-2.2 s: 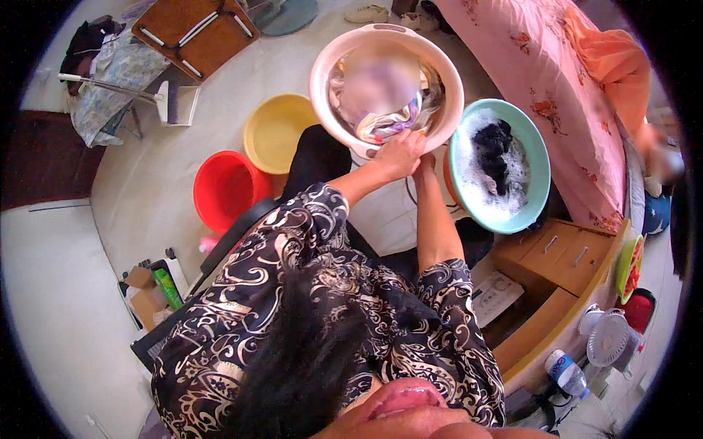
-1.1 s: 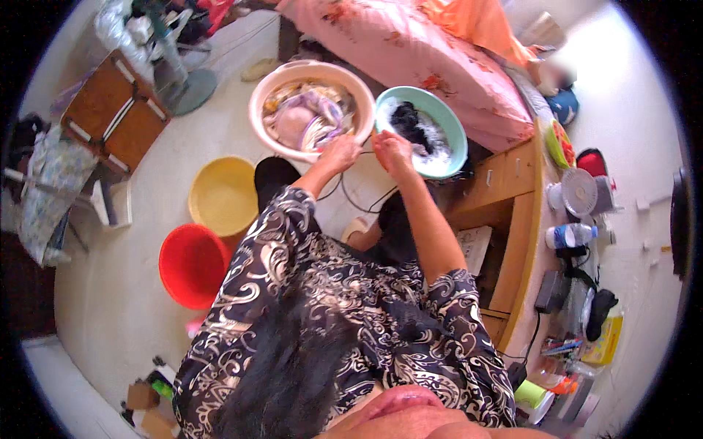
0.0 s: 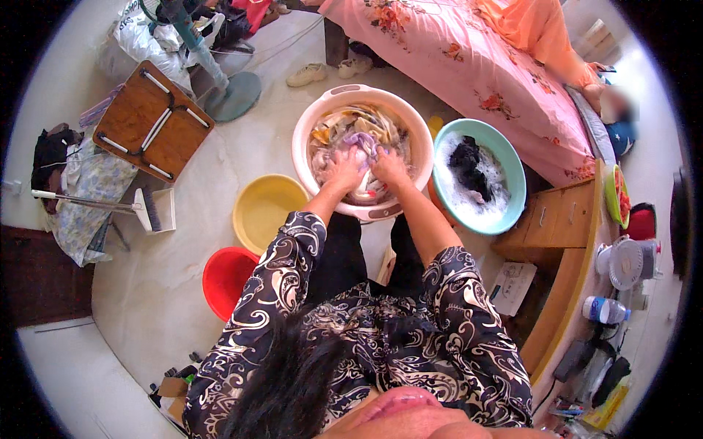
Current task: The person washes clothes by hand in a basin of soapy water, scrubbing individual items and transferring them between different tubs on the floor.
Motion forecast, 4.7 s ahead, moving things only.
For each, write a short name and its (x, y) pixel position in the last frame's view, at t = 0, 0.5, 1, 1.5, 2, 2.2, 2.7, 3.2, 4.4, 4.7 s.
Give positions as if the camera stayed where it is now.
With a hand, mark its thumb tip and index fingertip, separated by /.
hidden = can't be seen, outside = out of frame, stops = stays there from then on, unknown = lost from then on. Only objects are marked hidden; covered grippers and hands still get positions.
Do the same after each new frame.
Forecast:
pale pink and purple garment: (358, 160) (359, 196) (355, 165) (354, 150) (355, 141) (360, 140) (370, 139) (379, 145) stops
left hand: (365, 171)/(354, 148) (353, 185)/(349, 179) (338, 147)/(333, 151) (337, 154)/(332, 144) (340, 146)/(341, 138) (346, 145)/(346, 137) (357, 144)/(355, 134) (364, 147)/(362, 139) (358, 151)/(357, 141) (358, 154)/(359, 148)
right hand: (370, 164)/(378, 149) (365, 174)/(366, 174) (381, 156)/(385, 158) (379, 162)/(384, 154) (382, 154)/(387, 144) (388, 154)/(394, 147) (397, 155)/(403, 146) (404, 157)/(412, 151) (400, 161)/(408, 152) (400, 164)/(408, 156)

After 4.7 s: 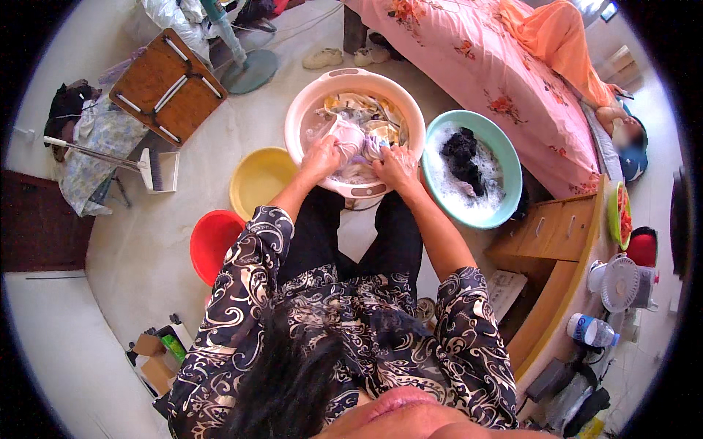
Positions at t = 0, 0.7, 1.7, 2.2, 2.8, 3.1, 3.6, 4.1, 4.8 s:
pale pink and purple garment: (354, 144) (354, 149) (354, 150) (351, 159) (346, 176) (346, 195) (353, 204) (349, 200) (346, 208)
left hand: (335, 147)/(336, 142) (340, 161)/(340, 152) (345, 158)/(339, 147) (342, 145)/(335, 131) (337, 153)/(329, 148) (331, 175)/(328, 175) (341, 188)/(340, 188) (339, 180)/(333, 168) (334, 182)/(326, 176)
right hand: (376, 161)/(385, 155) (381, 169)/(388, 164) (378, 167)/(383, 161) (375, 155)/(383, 153) (355, 152)/(363, 142) (358, 148)/(366, 144) (364, 163)/(369, 161) (354, 163)/(359, 164) (348, 173)/(352, 176)

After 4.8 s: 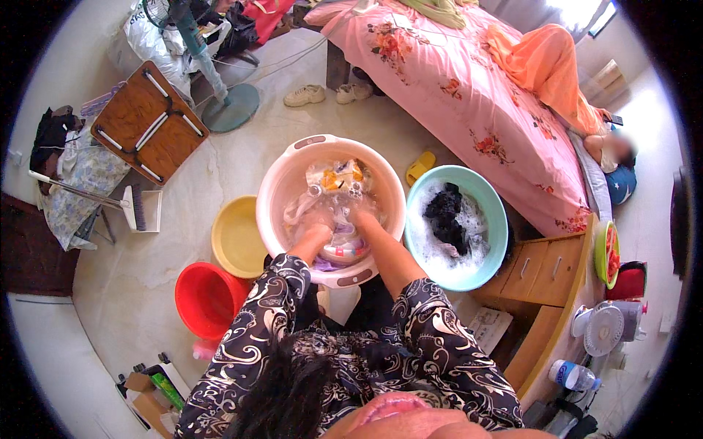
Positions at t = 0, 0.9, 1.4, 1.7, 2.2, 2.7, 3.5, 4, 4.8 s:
yellow and white patterned garment: (338, 178) (343, 178) (341, 183) (340, 195) (334, 202) (335, 191) (331, 192) (331, 203) (335, 193)
left hand: (328, 211)/(321, 203) (332, 161)/(321, 147) (342, 206)/(333, 185) (337, 195)/(331, 193) (335, 207)/(333, 203) (325, 180)/(324, 178) (332, 210)/(330, 188) (328, 193)/(326, 180) (312, 173)/(314, 173)
right hand: (342, 201)/(345, 201) (332, 205)/(338, 206) (348, 202)/(356, 184) (339, 200)/(348, 191) (336, 194)/(342, 186) (344, 183)/(346, 178) (338, 206)/(344, 187) (338, 193)/(343, 187) (350, 177)/(351, 178)

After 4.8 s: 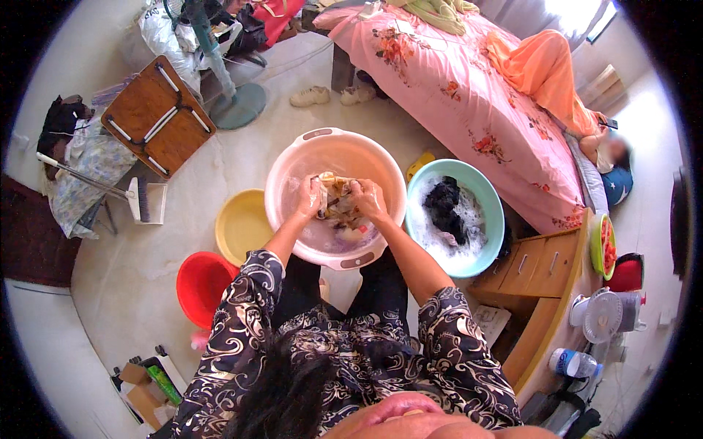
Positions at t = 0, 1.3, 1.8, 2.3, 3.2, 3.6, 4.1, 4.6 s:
left hand: (317, 178)/(318, 179) (326, 217)/(322, 204) (326, 192)/(323, 191) (308, 172)/(312, 177) (331, 207)/(325, 191) (326, 205)/(321, 197) (318, 179)/(317, 176) (334, 206)/(327, 182)
right hand: (353, 182)/(354, 184) (343, 196)/(349, 183) (351, 181)/(357, 180) (368, 175)/(367, 188) (339, 207)/(345, 193) (343, 191)/(346, 186) (371, 165)/(363, 171) (350, 199)/(354, 178)

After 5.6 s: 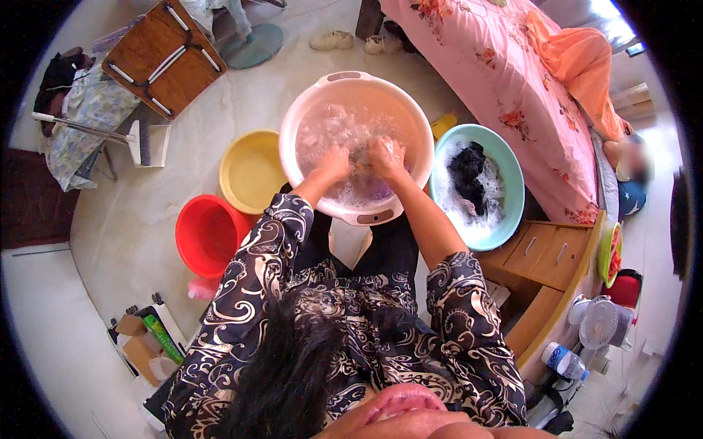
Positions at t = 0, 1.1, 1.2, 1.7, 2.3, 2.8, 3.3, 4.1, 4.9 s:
yellow and white patterned garment: (361, 160) (357, 134) (360, 138) (358, 151) (356, 155) (360, 144) (364, 147) stops
left hand: (345, 163)/(349, 149) (348, 109)/(347, 98) (351, 125)/(347, 113) (352, 172)/(346, 152) (346, 190)/(345, 180) (349, 169)/(348, 151) (363, 162)/(353, 140) (360, 169)/(356, 144) (359, 170)/(353, 143)
right hand: (369, 147)/(374, 148) (390, 121)/(391, 114) (382, 137)/(388, 116) (363, 165)/(366, 141) (360, 179)/(359, 161) (370, 150)/(374, 137) (366, 168)/(366, 157) (366, 161)/(363, 153) (374, 164)/(368, 158)

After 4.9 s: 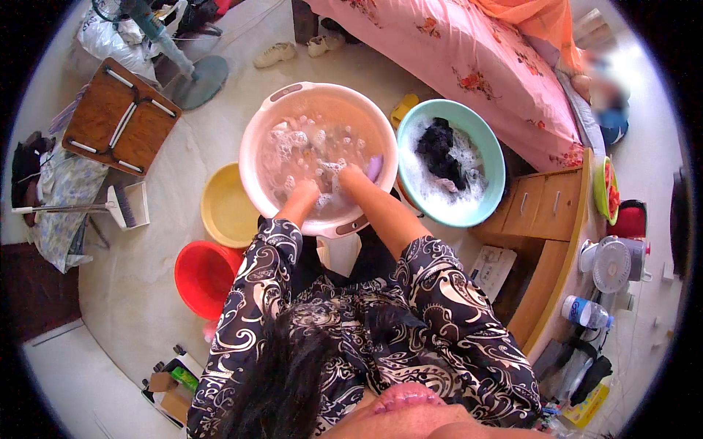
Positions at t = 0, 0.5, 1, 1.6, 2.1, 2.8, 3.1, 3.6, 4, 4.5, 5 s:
yellow and white patterned garment: (324, 154) (324, 154) (326, 151) (325, 153) (325, 154) (327, 157) (330, 155) (324, 153) (330, 150) (335, 160) (318, 167)
left hand: (324, 175)/(310, 150) (319, 175)/(310, 160) (313, 179)/(311, 175) (315, 189)/(315, 185) (317, 195)/(315, 193) (324, 192)/(317, 187) (326, 180)/(317, 171) (301, 137)/(301, 133) (304, 145)/(309, 135) (328, 176)/(320, 150) (325, 178)/(319, 160)
right hand: (330, 167)/(325, 163) (334, 187)/(334, 183) (334, 185)/(334, 185) (337, 189)/(339, 188) (338, 190)/(340, 190) (341, 183)/(342, 181) (336, 168)/(336, 162) (348, 132)/(347, 134) (365, 141)/(364, 138) (333, 164)/(333, 142) (320, 169)/(322, 156)

